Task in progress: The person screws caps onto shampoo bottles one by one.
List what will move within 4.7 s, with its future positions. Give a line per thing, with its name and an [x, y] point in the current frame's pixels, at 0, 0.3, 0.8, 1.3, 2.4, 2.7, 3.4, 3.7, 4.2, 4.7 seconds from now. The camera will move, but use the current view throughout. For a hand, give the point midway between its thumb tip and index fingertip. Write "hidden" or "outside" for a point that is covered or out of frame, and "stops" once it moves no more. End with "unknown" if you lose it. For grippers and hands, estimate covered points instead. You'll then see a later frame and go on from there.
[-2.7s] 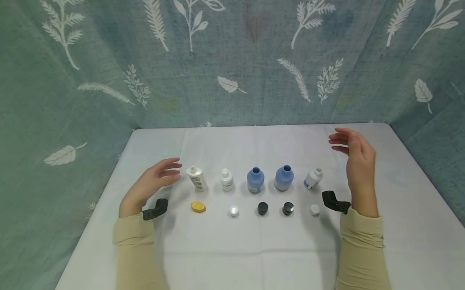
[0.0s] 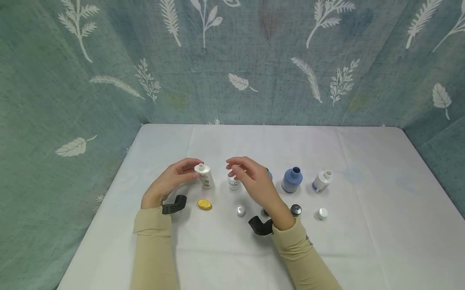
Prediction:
right hand: [222, 165] [211, 174] [196, 194] [195, 193] [189, 205] [189, 207] [192, 212] [194, 212] [194, 205] [193, 199]

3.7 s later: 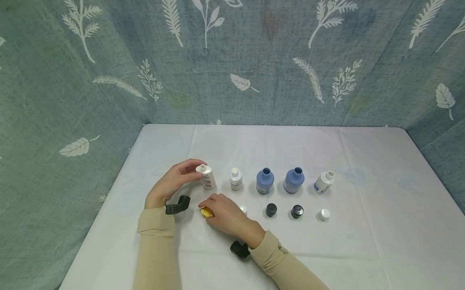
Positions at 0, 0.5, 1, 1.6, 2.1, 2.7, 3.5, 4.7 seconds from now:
yellow oval cap: [206, 212] [207, 207] [204, 201] [212, 177] [214, 163] [210, 160] [204, 168] [205, 169]
right hand: [195, 212] [196, 205] [195, 199] [204, 177] [206, 161] [202, 159] [196, 168] [200, 168]

